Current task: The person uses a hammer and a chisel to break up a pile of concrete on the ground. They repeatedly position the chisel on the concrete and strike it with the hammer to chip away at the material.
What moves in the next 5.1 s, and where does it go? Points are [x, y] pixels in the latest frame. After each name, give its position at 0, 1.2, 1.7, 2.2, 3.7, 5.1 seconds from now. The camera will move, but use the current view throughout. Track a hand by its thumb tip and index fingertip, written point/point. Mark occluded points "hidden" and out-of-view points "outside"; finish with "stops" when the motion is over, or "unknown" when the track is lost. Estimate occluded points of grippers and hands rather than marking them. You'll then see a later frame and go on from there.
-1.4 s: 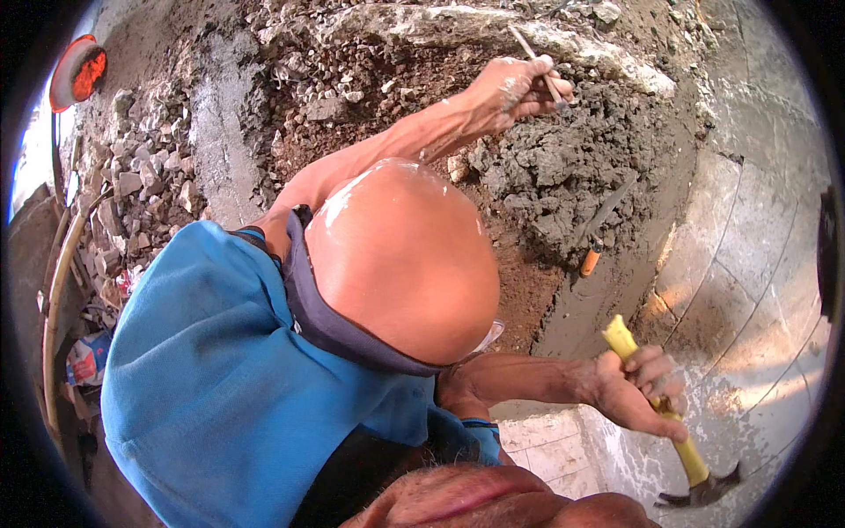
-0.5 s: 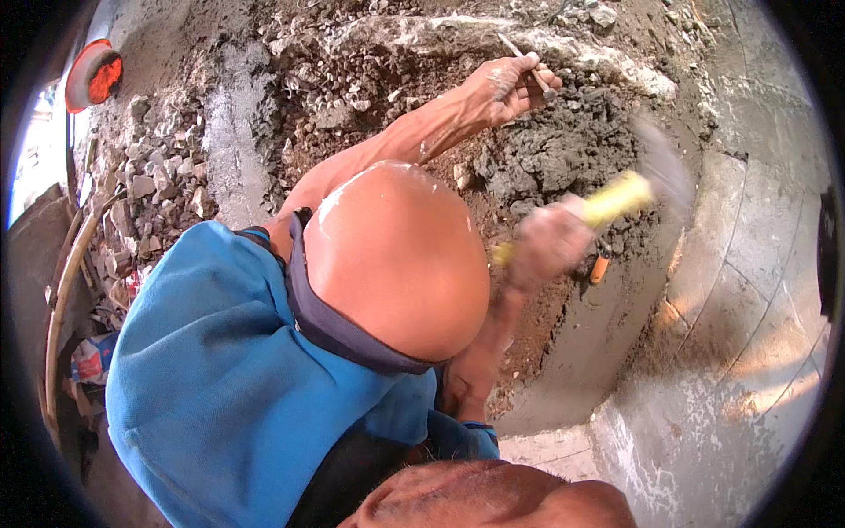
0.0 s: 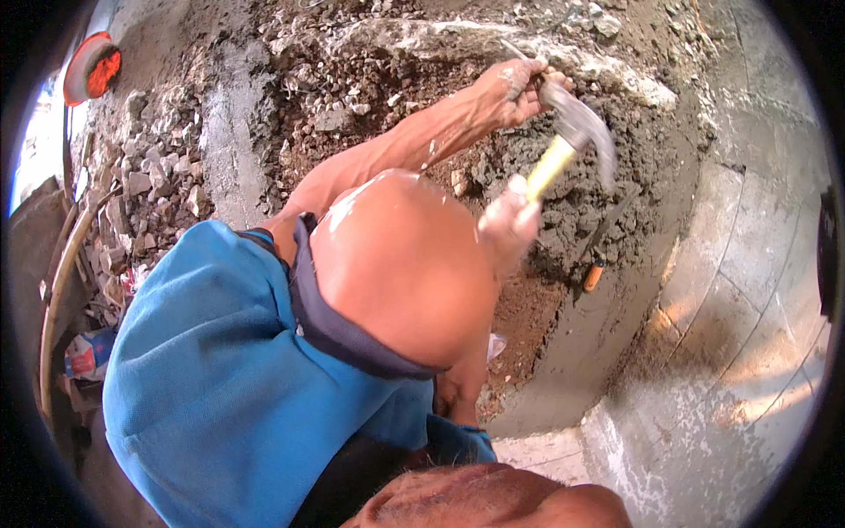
claw hammer with yellow handle: [545, 172] [638, 251] [734, 450] [526, 156] [717, 325] [712, 417]
thin metal chisel: [528, 65] [490, 62] [506, 63] [492, 68] [493, 63] [496, 63]
left hand: [542, 56]/[551, 66] [496, 55]/[508, 73] [506, 50]/[522, 64] [503, 58]/[516, 68] [498, 49]/[506, 57] [499, 53]/[521, 62]
right hand: [539, 187]/[527, 190] [629, 252]/[590, 250] [741, 471]/[730, 395] [523, 185]/[507, 198] [716, 321]/[672, 302] [729, 406]/[697, 372]

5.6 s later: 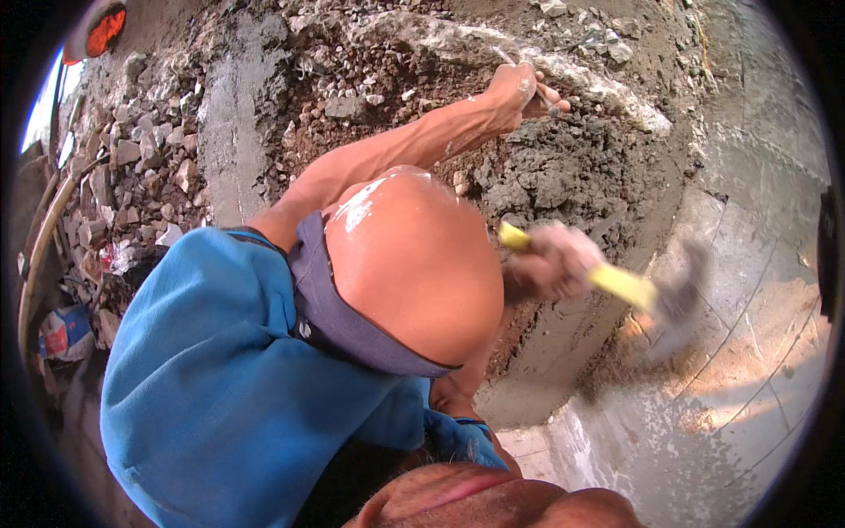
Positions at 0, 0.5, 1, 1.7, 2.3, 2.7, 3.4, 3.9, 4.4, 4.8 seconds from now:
claw hammer with yellow handle: [611, 279] [663, 393] [662, 416] [533, 197] [611, 261] [554, 194] [569, 202] [573, 201] [556, 249] [539, 206]
thin metal chisel: [527, 79] [510, 70] [520, 74] [516, 78] [518, 78] [508, 76] [479, 62] [489, 78] [493, 75] [479, 57]
left hand: [529, 75]/[541, 79] [522, 72]/[534, 71] [523, 64]/[534, 72] [518, 73]/[531, 77] [513, 65]/[530, 75] [517, 61]/[529, 72] [494, 78]/[496, 101] [494, 70]/[503, 94] [490, 51]/[509, 74] [484, 72]/[484, 98]
right hand: [587, 241]/[569, 242] [641, 376]/[630, 337] [665, 373]/[661, 326] [534, 214]/[521, 204] [568, 254]/[558, 232] [563, 218]/[548, 207] [557, 205]/[525, 218] [564, 205]/[533, 215] [528, 221]/[505, 218] [524, 212]/[500, 216]

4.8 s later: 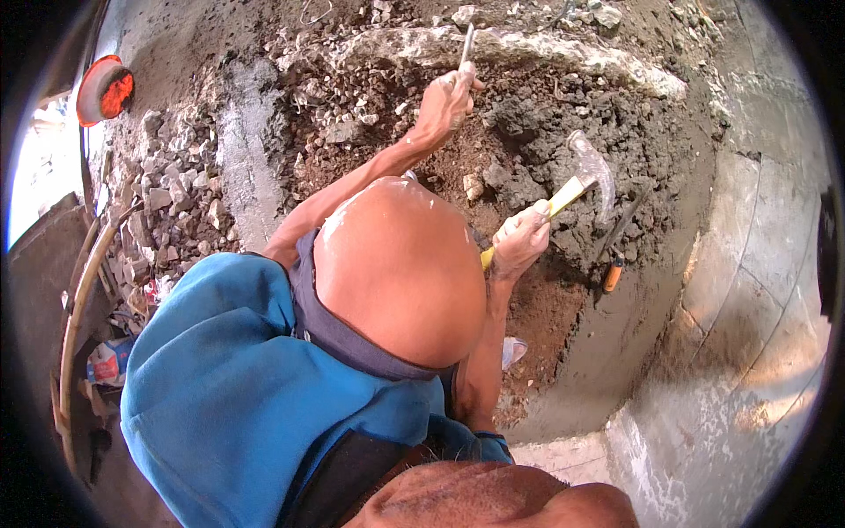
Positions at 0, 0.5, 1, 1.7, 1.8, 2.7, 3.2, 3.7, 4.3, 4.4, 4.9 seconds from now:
claw hammer with yellow handle: [558, 201] [574, 203] [588, 201] [695, 289] [653, 358] [645, 322] [661, 370] [683, 382] [614, 211] [574, 176] [627, 213]
thin metal chisel: [465, 55] [484, 84] [504, 85] [531, 64] [528, 64] [501, 72] [528, 76] [540, 75] [536, 66] [520, 64] [516, 72]
left hand: [472, 70]/[481, 97] [493, 79]/[501, 97] [510, 72]/[517, 81] [523, 52]/[539, 60] [523, 55]/[539, 60] [508, 62]/[516, 61] [516, 63]/[522, 63] [532, 67]/[538, 64] [534, 56]/[553, 63] [531, 56]/[549, 64] [517, 66]/[533, 71]
right hand: [542, 209]/[519, 218] [566, 209]/[536, 221] [576, 207]/[545, 221] [599, 270]/[596, 241] [635, 301]/[633, 264] [569, 246]/[573, 249] [624, 270]/[620, 246] [626, 252]/[618, 264] [640, 236]/[606, 231] [585, 191]/[560, 204] [622, 218]/[592, 231]

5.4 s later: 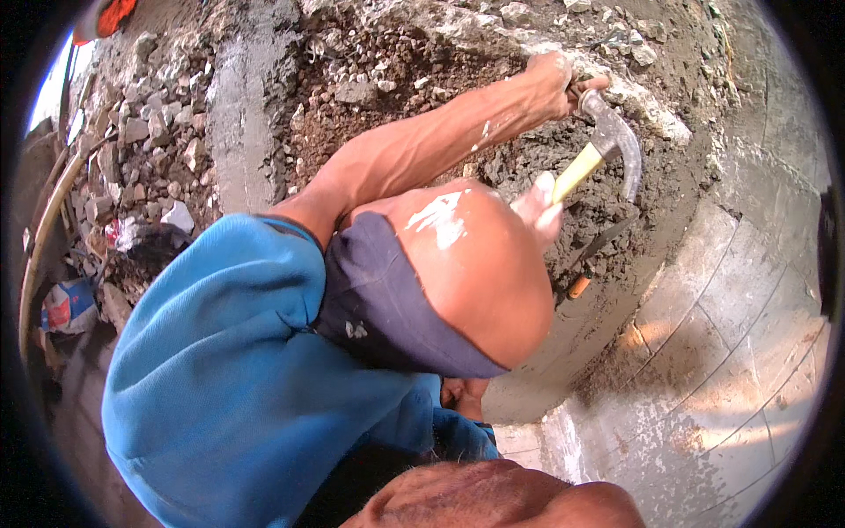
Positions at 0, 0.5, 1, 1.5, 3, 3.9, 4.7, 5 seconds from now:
claw hammer with yellow handle: [570, 177] [547, 190] [576, 215] [589, 240] hidden [732, 124] hidden [674, 140]
thin metal chisel: [565, 83] [539, 83] hidden hidden hidden hidden hidden hidden
left hand: [555, 68]/[567, 76] [547, 67]/[554, 76] [527, 30]/outside outside outside outside outside outside
right hand: [558, 193]/[546, 193] [524, 196]/[505, 209] [564, 217]/[537, 226] [576, 237]/[552, 242] unknown

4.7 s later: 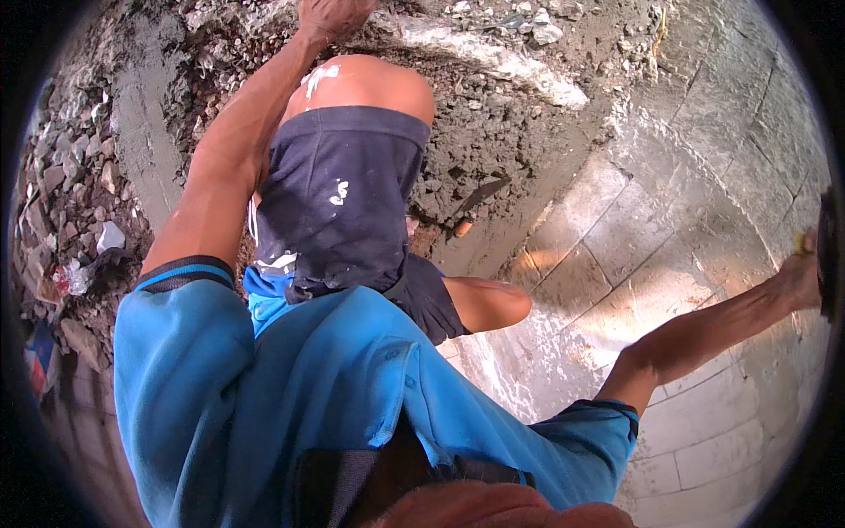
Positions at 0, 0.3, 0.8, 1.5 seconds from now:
claw hammer with yellow handle: [807, 243] [559, 118] [570, 109] [584, 118]
right hand: [818, 227]/[822, 219] [584, 139]/[581, 136] [604, 114]/[599, 124] [587, 120]/[584, 140]

